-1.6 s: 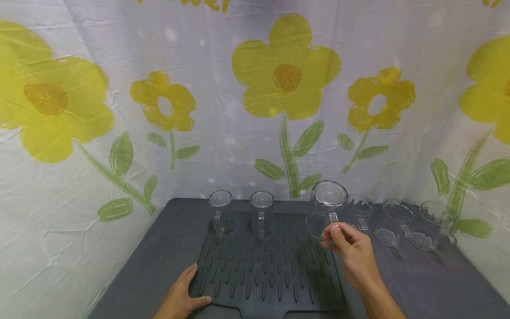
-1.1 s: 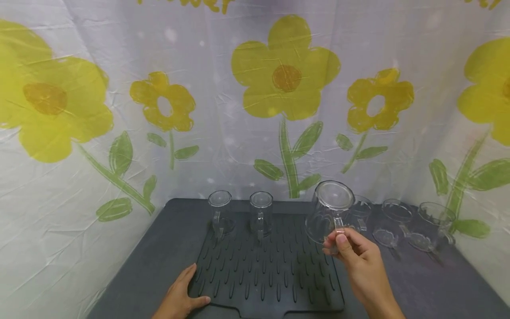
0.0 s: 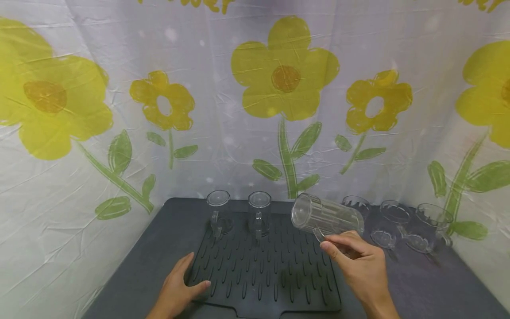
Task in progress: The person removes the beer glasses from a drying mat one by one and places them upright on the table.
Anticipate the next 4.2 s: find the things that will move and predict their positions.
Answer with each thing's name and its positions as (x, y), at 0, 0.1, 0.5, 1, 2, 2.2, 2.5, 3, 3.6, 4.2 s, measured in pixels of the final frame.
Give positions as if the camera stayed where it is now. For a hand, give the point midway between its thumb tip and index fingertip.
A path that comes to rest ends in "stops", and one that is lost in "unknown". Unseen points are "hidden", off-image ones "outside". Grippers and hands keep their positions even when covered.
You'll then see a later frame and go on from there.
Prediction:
clear beer glass with handle: (328, 219) (328, 219) (328, 219) (321, 221) (295, 235) (294, 236) (288, 234) (286, 227) (291, 228) (296, 231)
left hand: (198, 265) (201, 260) (217, 245) (244, 231) (264, 231) (263, 232) (260, 230) (257, 228) (265, 234) (276, 244)
right hand: (319, 239) (319, 240) (312, 244) (304, 250) (280, 265) (279, 266) (299, 243) (295, 249) (301, 243) (303, 241)

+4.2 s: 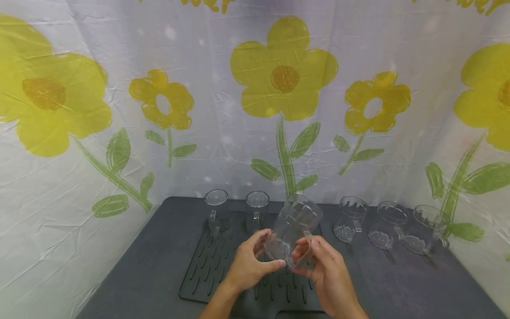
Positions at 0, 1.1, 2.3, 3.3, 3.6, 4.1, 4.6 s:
clear beer glass with handle: (292, 230) (291, 233) (332, 227) (364, 249) (367, 253) (366, 259) (364, 262)
left hand: (273, 243) (276, 245) (222, 240) (192, 258) (191, 267) (193, 279) (193, 280)
right hand: (300, 240) (292, 254) (334, 254) (363, 270) (366, 275) (366, 280) (366, 284)

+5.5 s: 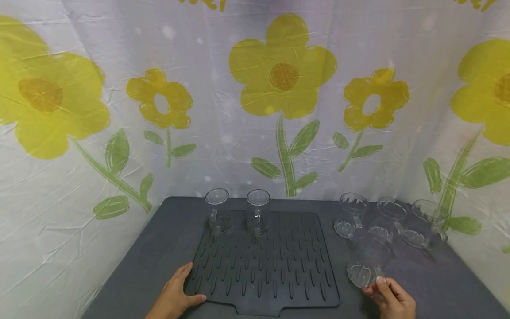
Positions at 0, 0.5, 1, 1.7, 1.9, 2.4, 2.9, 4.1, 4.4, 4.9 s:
right hand: (369, 278) (371, 279) (373, 279) (394, 268) (403, 265) (408, 258) (386, 242) (300, 207) (284, 205) (269, 210)

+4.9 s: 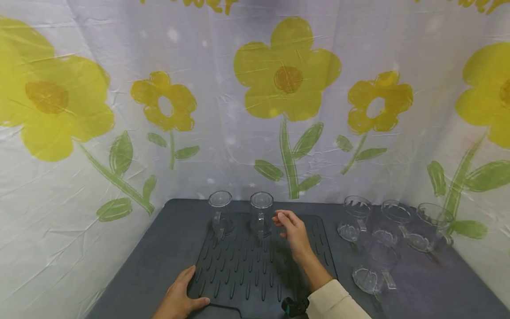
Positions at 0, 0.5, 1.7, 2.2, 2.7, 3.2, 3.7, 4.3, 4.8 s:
clear beer glass with handle: (261, 214) (261, 214) (264, 214) (267, 214) (278, 214) (293, 216) (306, 217) (315, 217) (317, 218)
right hand: (273, 212) (264, 217) (254, 225) (259, 227) (271, 229) (285, 234) (301, 237) (306, 238) (308, 238)

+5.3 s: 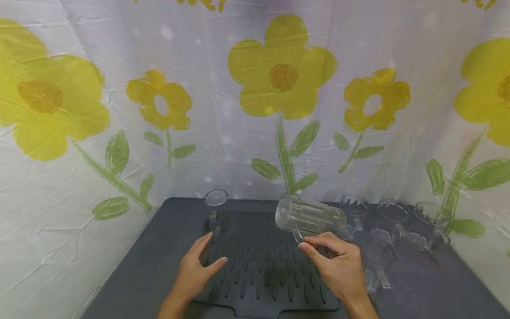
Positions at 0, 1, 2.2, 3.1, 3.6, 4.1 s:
clear beer glass with handle: (311, 219) (300, 224) (282, 228) (287, 222) (291, 223) (292, 226)
left hand: (216, 242) (253, 223) (254, 223) (263, 227) (271, 234) (274, 237)
right hand: (297, 241) (281, 255) (297, 233) (297, 236) (298, 233) (291, 238)

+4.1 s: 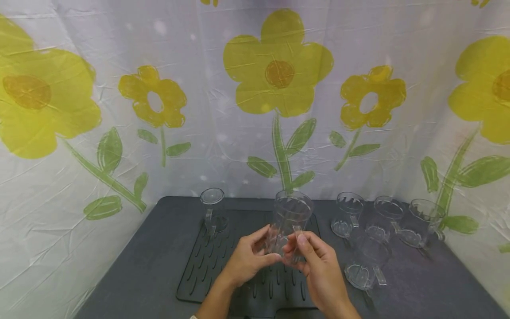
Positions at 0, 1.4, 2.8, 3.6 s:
clear beer glass with handle: (289, 225) (304, 221) (410, 211) (438, 228)
left hand: (271, 236) (253, 231) (187, 247) (186, 266)
right hand: (288, 237) (303, 242) (420, 239) (447, 255)

